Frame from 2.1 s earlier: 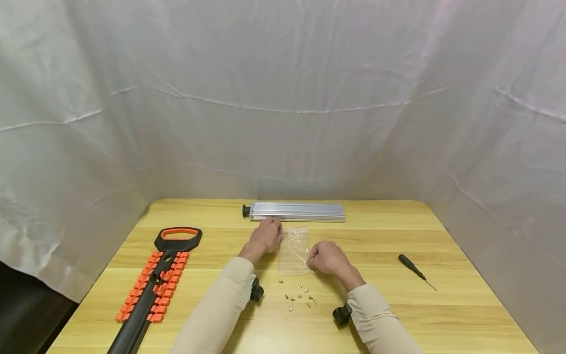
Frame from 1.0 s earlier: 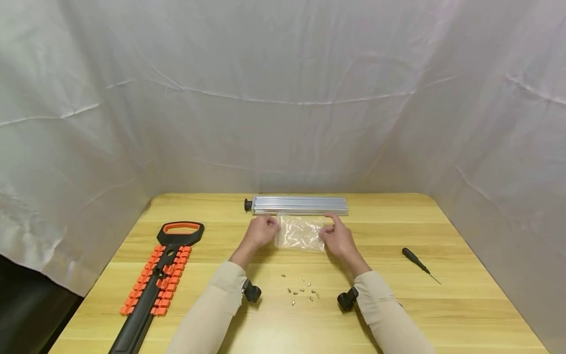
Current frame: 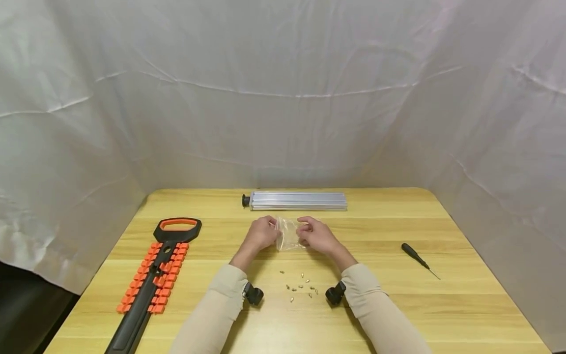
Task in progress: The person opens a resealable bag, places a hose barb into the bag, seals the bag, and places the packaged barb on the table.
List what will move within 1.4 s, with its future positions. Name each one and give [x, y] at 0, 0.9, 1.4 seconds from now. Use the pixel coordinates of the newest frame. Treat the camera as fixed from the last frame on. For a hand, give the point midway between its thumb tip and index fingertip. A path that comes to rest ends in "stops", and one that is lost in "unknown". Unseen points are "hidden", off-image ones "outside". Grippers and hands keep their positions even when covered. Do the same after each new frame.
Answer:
clear resealable plastic bag: [289, 235] [301, 228] [302, 229]
left hand: [281, 229] [302, 221] [303, 221]

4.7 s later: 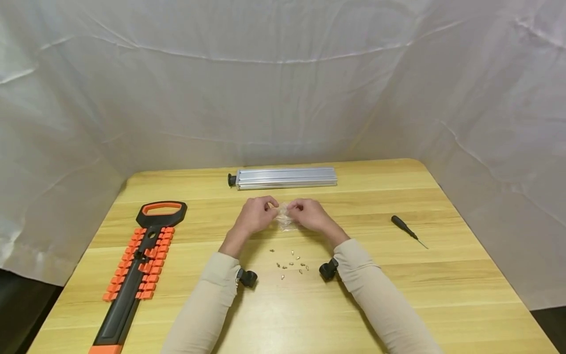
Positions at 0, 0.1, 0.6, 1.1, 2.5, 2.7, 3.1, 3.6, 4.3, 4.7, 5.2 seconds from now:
small brass hose barb: [272, 250] [272, 250] [272, 250] [272, 250] [272, 248] [274, 242] [274, 212] hidden hidden hidden hidden
left hand: [279, 209] [278, 208] [278, 206] [270, 216] [275, 247] [275, 238] [277, 212] [281, 211] [281, 213] [278, 228] [280, 247]

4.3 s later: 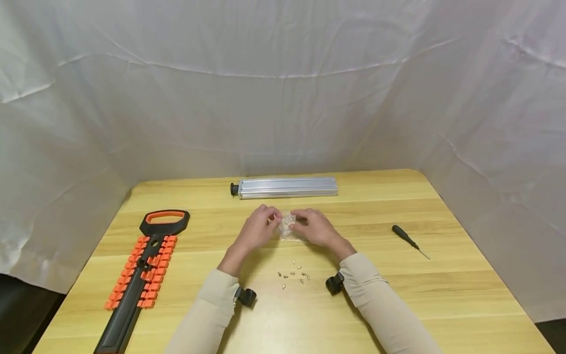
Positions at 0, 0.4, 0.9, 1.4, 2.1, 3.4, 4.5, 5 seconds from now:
left hand: [282, 221] [279, 236] [282, 254] [282, 274] [283, 271] [284, 217] [283, 233] [293, 251]

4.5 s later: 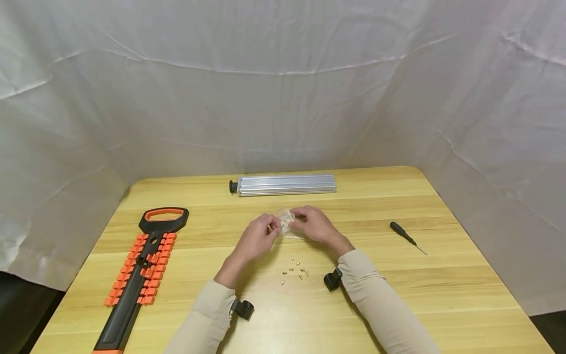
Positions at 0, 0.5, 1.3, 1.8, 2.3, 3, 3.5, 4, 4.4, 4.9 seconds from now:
small brass hose barb: [293, 259] [293, 259] [292, 259] [291, 258] [282, 232] hidden hidden hidden hidden hidden
left hand: [281, 230] [292, 248] [295, 260] [292, 257] [283, 232] [283, 217] [281, 218] [280, 231] [282, 248] [286, 262]

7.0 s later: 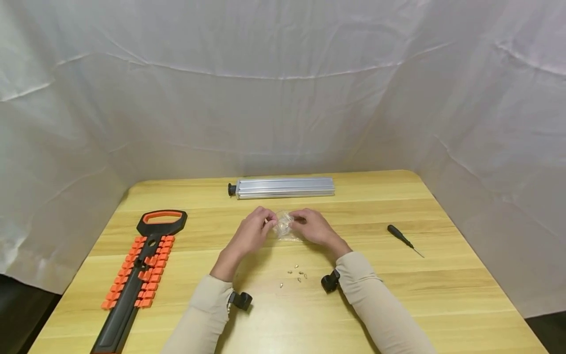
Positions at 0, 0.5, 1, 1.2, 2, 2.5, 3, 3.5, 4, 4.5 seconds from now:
small brass hose barb: [289, 271] [289, 271] [289, 271] [289, 271] [289, 271] [289, 271] [289, 271] [290, 271] [292, 259] [285, 235]
left hand: [278, 222] [283, 219] [283, 220] [283, 223] [289, 246] [295, 267] [293, 274] [293, 274] [295, 260] [287, 236]

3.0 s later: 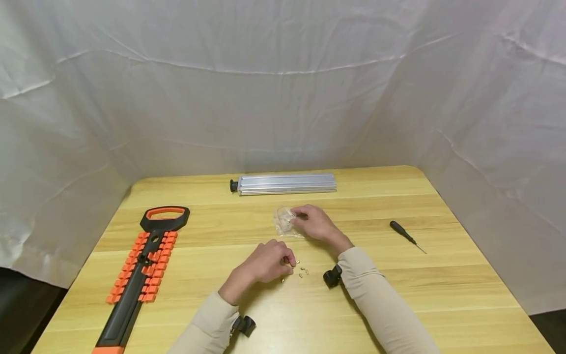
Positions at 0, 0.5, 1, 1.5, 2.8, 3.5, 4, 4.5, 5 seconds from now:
small brass hose barb: [291, 267] [291, 267] [294, 255] [287, 232] hidden hidden hidden hidden hidden
left hand: [295, 270] [295, 270] [297, 256] [289, 232] [286, 218] [285, 238] [285, 261] [286, 281] [284, 282]

